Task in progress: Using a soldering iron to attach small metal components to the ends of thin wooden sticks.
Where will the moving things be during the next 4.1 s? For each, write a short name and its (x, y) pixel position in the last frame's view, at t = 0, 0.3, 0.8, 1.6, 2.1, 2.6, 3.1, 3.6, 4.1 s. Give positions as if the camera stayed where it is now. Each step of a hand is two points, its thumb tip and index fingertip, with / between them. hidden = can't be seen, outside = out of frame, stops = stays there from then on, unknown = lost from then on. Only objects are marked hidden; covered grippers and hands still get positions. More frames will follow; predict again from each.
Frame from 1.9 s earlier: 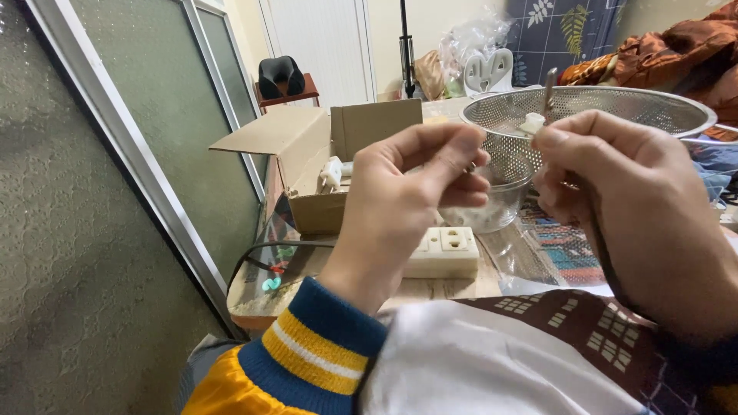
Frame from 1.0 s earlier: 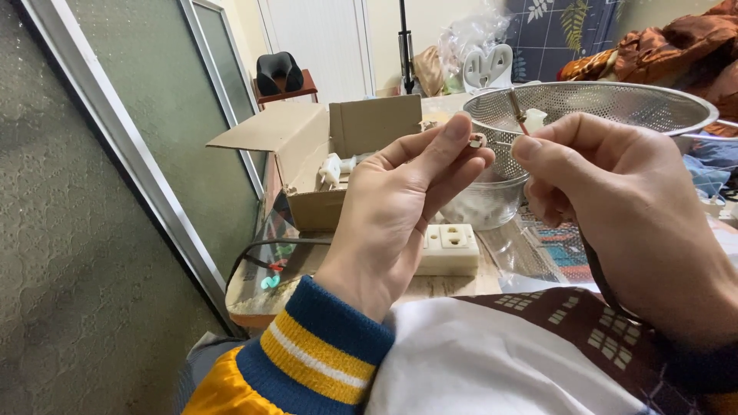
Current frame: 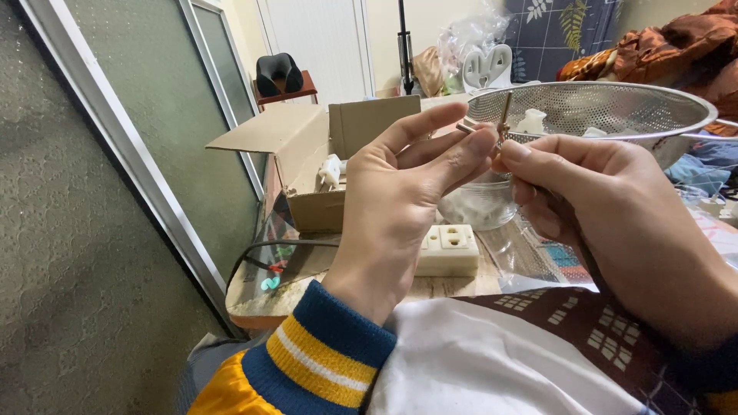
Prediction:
loose metal plug pin: (470, 126) (475, 131) (479, 130) (476, 120) (479, 121) (494, 124) (498, 121) stops
left hand: (486, 141)/(469, 106) (491, 152)/(479, 122) (497, 154)/(489, 129) (496, 143)/(492, 134) (501, 145)/(494, 133) (507, 149)/(504, 134) (507, 150)/(504, 135) (501, 150)/(502, 133) (500, 150)/(506, 141)
right hand: (503, 144)/(510, 195) (515, 142)/(490, 171) (512, 138)/(494, 163) (518, 137)/(517, 156) (515, 138)/(523, 162) (512, 143)/(501, 178) (511, 150)/(496, 166) (514, 141)/(514, 164) (513, 142)/(514, 167)

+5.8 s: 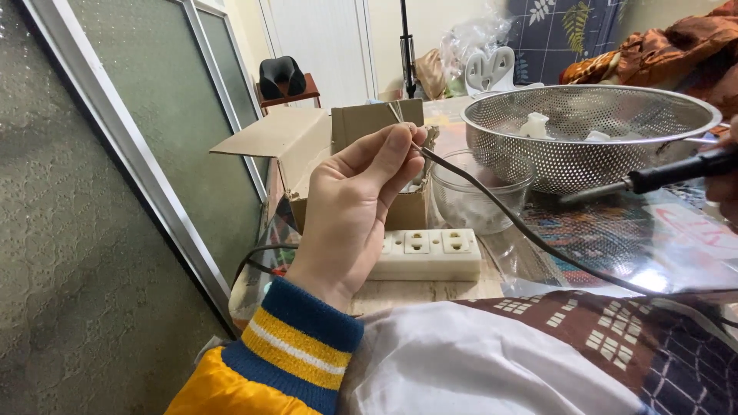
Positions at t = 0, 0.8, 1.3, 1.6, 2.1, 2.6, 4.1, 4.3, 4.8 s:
loose metal plug pin: (395, 115) (421, 124) (424, 129) (430, 132) (435, 133) (435, 131) (427, 127) stops
black-handled screwdriver: (657, 178) (540, 133) (536, 143) (539, 148) (538, 148) (539, 152) (542, 154) (542, 155) (540, 159)
left hand: (401, 139)/(413, 129) (426, 148)/(434, 140) (432, 152)/(435, 146) (441, 155)/(441, 151) stops
right hand: (712, 142)/(714, 159) (628, 102)/(609, 120) (613, 110)/(602, 135) (598, 132)/(577, 141) (587, 132)/(585, 150) (595, 117)/(581, 199) (572, 147)/(568, 156) (572, 141)/(569, 164) (563, 146)/(556, 185)

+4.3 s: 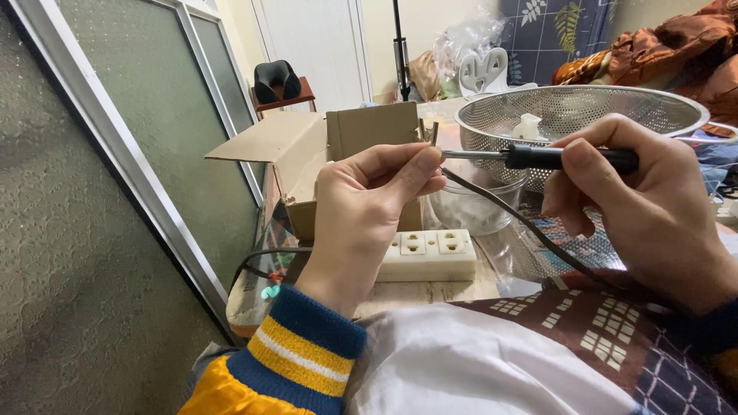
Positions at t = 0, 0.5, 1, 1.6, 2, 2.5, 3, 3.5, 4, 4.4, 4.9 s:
right hand: (566, 144)/(564, 167) (557, 149)/(552, 187) (556, 147)/(557, 205) (558, 146)/(559, 207) (558, 145)/(559, 213) (559, 143)/(559, 215) (560, 142)/(560, 214) (562, 141)/(559, 206) (564, 141)/(552, 197) (565, 141)/(554, 198) (564, 141)/(550, 189)

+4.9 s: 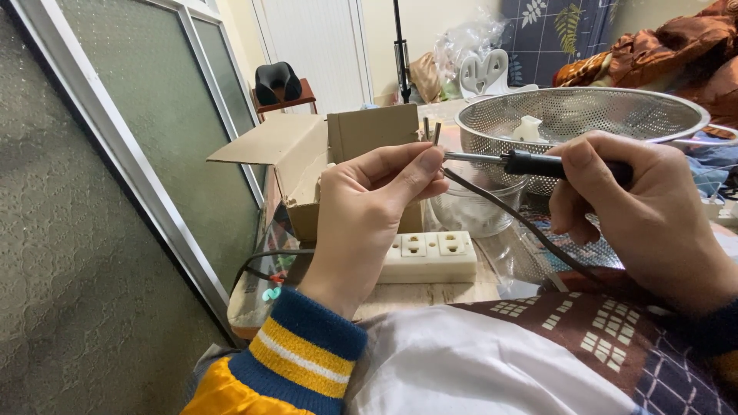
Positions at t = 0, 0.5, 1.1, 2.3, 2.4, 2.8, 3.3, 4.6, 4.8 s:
loose metal plug pin: (427, 130) (426, 130) (426, 130) (429, 129) (429, 129) (429, 133) (426, 132) (431, 118) (425, 110)
black-handled screwdriver: (536, 165) (535, 164) (536, 165) (535, 167) (535, 166) (539, 170) (535, 166) (605, 146) (632, 196)
left hand: (439, 159)/(441, 150) (437, 160)/(440, 150) (437, 160)/(440, 152) (435, 160)/(437, 149) (436, 160)/(438, 150) (441, 167)/(441, 154) (440, 164)/(440, 157) (437, 154)/(443, 140) (432, 144)/(442, 129)
right hand: (564, 141)/(549, 188) (565, 141)/(548, 188) (565, 141)/(543, 183) (554, 159)/(542, 170) (555, 160)/(541, 170) (574, 140)/(538, 175) (562, 155)/(539, 153) (648, 119)/(625, 144) (668, 144)/(649, 178)

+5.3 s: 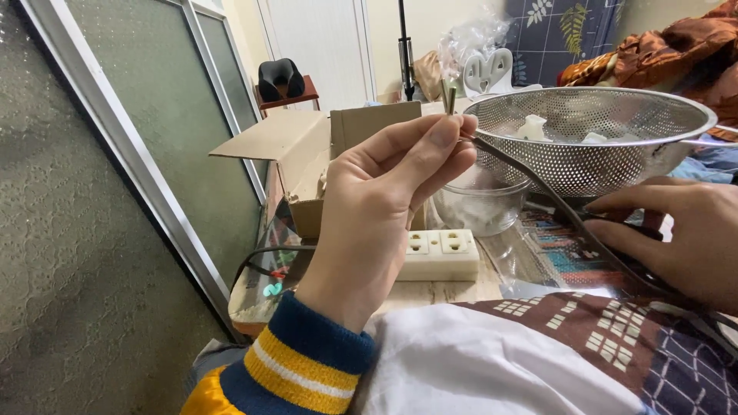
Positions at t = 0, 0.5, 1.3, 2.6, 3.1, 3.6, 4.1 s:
dark power cord with a metal pin on its end: (566, 211) (627, 253) (592, 242) (566, 250) (574, 251) (585, 250) (587, 253)
loose metal plug pin: (445, 98) (539, 127) (539, 138) (472, 115) (473, 127) (475, 140) (483, 149)
left hand: (448, 140)/(456, 120) (522, 177)/(531, 149) (528, 171)/(524, 158) (478, 142)/(478, 89) (488, 146)/(483, 110) (500, 157)/(483, 127) (509, 164)/(490, 142)
right hand: (591, 225)/(591, 214) (534, 178)/(523, 188) (528, 160)/(524, 181) (520, 176)/(514, 195) (523, 170)/(520, 193) (521, 164)/(530, 204) (513, 169)/(530, 212)

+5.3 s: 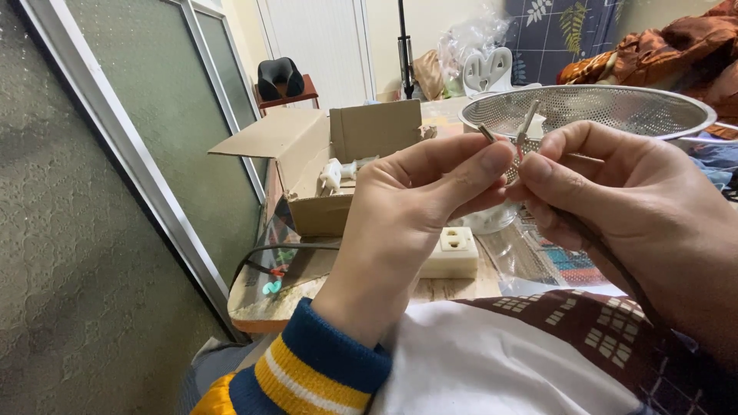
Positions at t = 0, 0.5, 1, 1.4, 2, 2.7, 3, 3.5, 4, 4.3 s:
dark power cord with a metal pin on its end: (600, 247) (600, 244) (600, 245) (591, 243) (588, 252) (564, 226) (569, 228) (578, 244) (582, 238) (583, 236)
loose metal plug pin: (487, 134) (492, 133) (519, 127) (503, 121) (486, 110) (423, 99) (437, 104) (476, 119) (471, 116) (470, 114)
black-handled screwdriver: hidden hidden hidden hidden hidden (589, 221) (646, 188) (571, 140) (597, 143) (604, 141)
left hand: (502, 162)/(502, 149) (508, 163)/(509, 158) (511, 164)/(525, 159) (501, 159)/(514, 148) (485, 143)/(500, 139) (430, 130)/(443, 121) (442, 135)/(455, 124) (483, 151)/(495, 147) (478, 146)/(488, 139) (478, 145)/(487, 139)
right hand: (528, 163)/(539, 172) (525, 163)/(536, 174) (529, 161)/(557, 180) (528, 153)/(535, 195) (519, 169)/(524, 177) (615, 231)/(621, 212) (662, 171)/(650, 191) (654, 125)/(608, 136) (689, 117)/(638, 136) (700, 114)/(638, 137)

